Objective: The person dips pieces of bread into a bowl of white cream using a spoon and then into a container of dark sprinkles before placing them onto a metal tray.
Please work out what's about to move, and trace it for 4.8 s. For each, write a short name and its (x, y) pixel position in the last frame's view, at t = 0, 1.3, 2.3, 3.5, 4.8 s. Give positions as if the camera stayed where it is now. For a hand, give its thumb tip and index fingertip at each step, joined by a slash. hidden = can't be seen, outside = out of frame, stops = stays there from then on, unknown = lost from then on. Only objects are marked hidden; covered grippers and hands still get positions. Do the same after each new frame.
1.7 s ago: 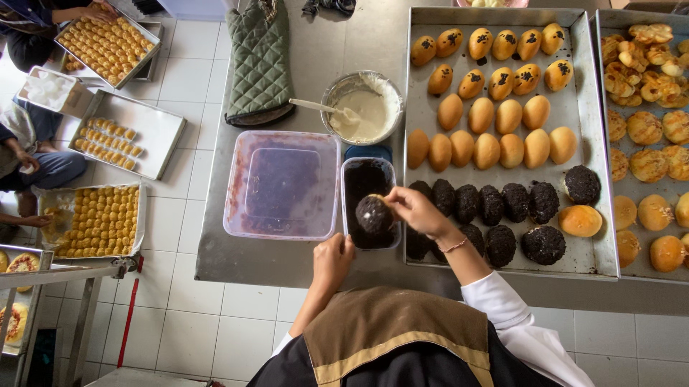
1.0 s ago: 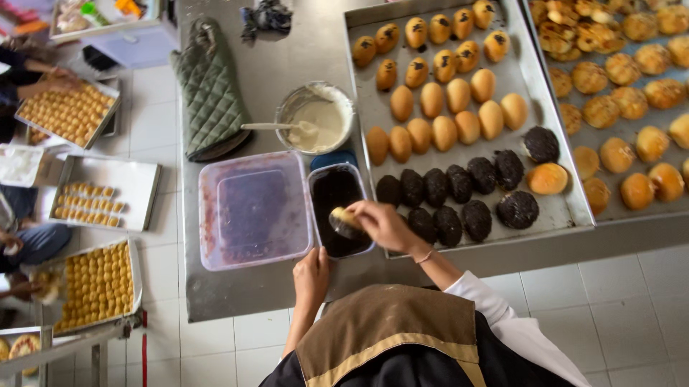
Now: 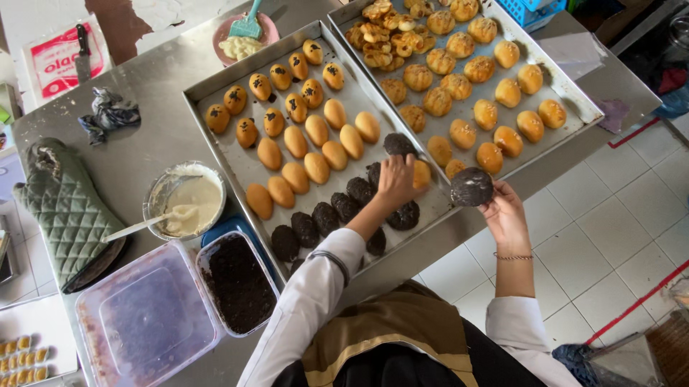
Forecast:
round bun coated in dark sprinkles: (472, 187) (419, 192) stops
round bread bun: (419, 174) (193, 235) (179, 200) (154, 194) (166, 181)
white plastic spoon: (149, 223) (149, 223) (136, 220) (107, 221) (128, 219)
left hand: (428, 187)/(409, 161) (214, 249)/(158, 230) (107, 223)/(99, 221) (93, 240)/(83, 235) (130, 251)/(124, 246)
right hand: (493, 188)/(491, 181) (213, 223)/(211, 221) (185, 208)/(185, 207) (163, 182)/(166, 186) (183, 177)/(184, 179)

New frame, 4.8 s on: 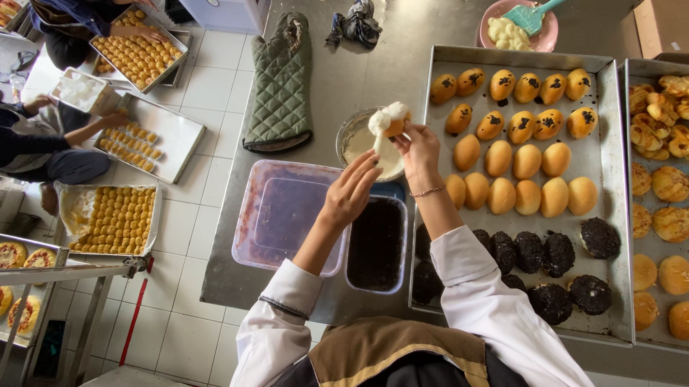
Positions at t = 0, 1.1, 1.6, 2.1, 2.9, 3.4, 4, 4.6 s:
round bread bun: (394, 119) (379, 144) (391, 124) (393, 117) (398, 111) (397, 109) (399, 106) (409, 109)
white plastic spoon: (377, 140) (343, 135) (360, 134) (365, 135) (369, 142) (369, 142) (363, 142) (362, 152)
left hand: (371, 171)/(375, 166) (336, 158)/(338, 152) (352, 161)/(357, 154) (360, 167)/(366, 160) (371, 174)/(375, 168) (363, 172)/(370, 165) (348, 160)/(347, 154) (361, 167)/(365, 160)
right hand: (409, 125)/(408, 127) (381, 143)/(385, 143) (406, 119)/(409, 118) (406, 115)/(409, 115) (418, 113)/(420, 115) (416, 111)/(417, 112) (410, 111)/(411, 114) (426, 110)/(429, 112)

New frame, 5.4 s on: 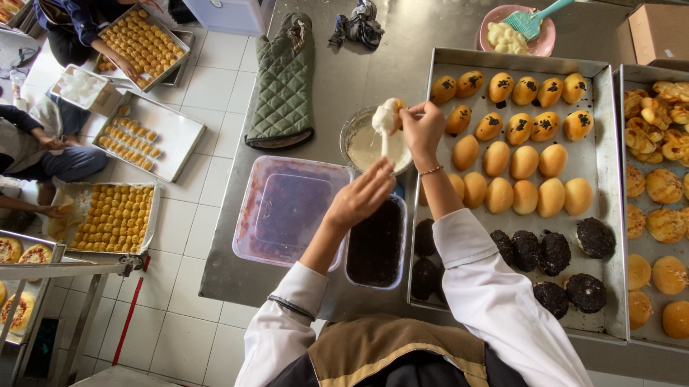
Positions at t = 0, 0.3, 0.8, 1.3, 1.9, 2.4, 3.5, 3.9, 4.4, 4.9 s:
round bread bun: (392, 114) (396, 109) (397, 108) (398, 125) (375, 255) (375, 256) (370, 257) (375, 236) (383, 259) (376, 260)
white plastic spoon: (384, 142) (391, 150) (381, 156) (369, 170) stops
left hand: (383, 181)/(389, 174) (388, 200)/(395, 194) (379, 205)/(386, 198) (364, 191)/(357, 161) (380, 288)/(344, 269) (379, 288)/(341, 265) (359, 273)/(355, 277) stops
right hand: (403, 109)/(408, 112) (408, 104)/(410, 107) (419, 103)/(413, 104) (415, 118)/(415, 124) (374, 270)/(374, 267) (373, 281)/(372, 268) (370, 259)/(372, 256) (373, 229)/(375, 231) (397, 270)/(396, 270) (372, 274)/(374, 266)

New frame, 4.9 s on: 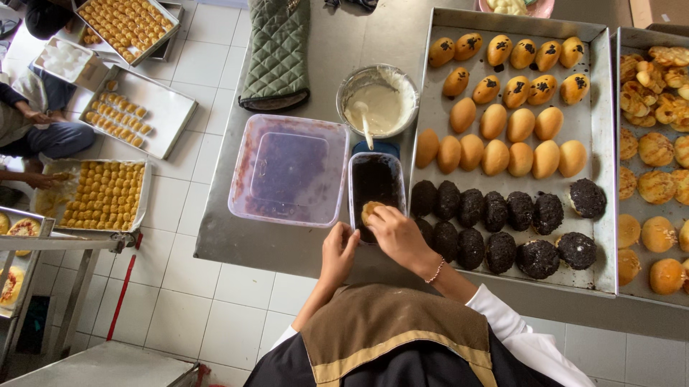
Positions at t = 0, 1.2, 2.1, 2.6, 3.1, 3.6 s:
round bread bun: (372, 214) (369, 192) (373, 207) (371, 211) (402, 185) (370, 208)
right hand: (369, 227)/(371, 220) (366, 182)/(370, 184) (381, 215)/(379, 211) (379, 226)/(369, 217) (420, 178)/(420, 178) (376, 206)/(380, 207)

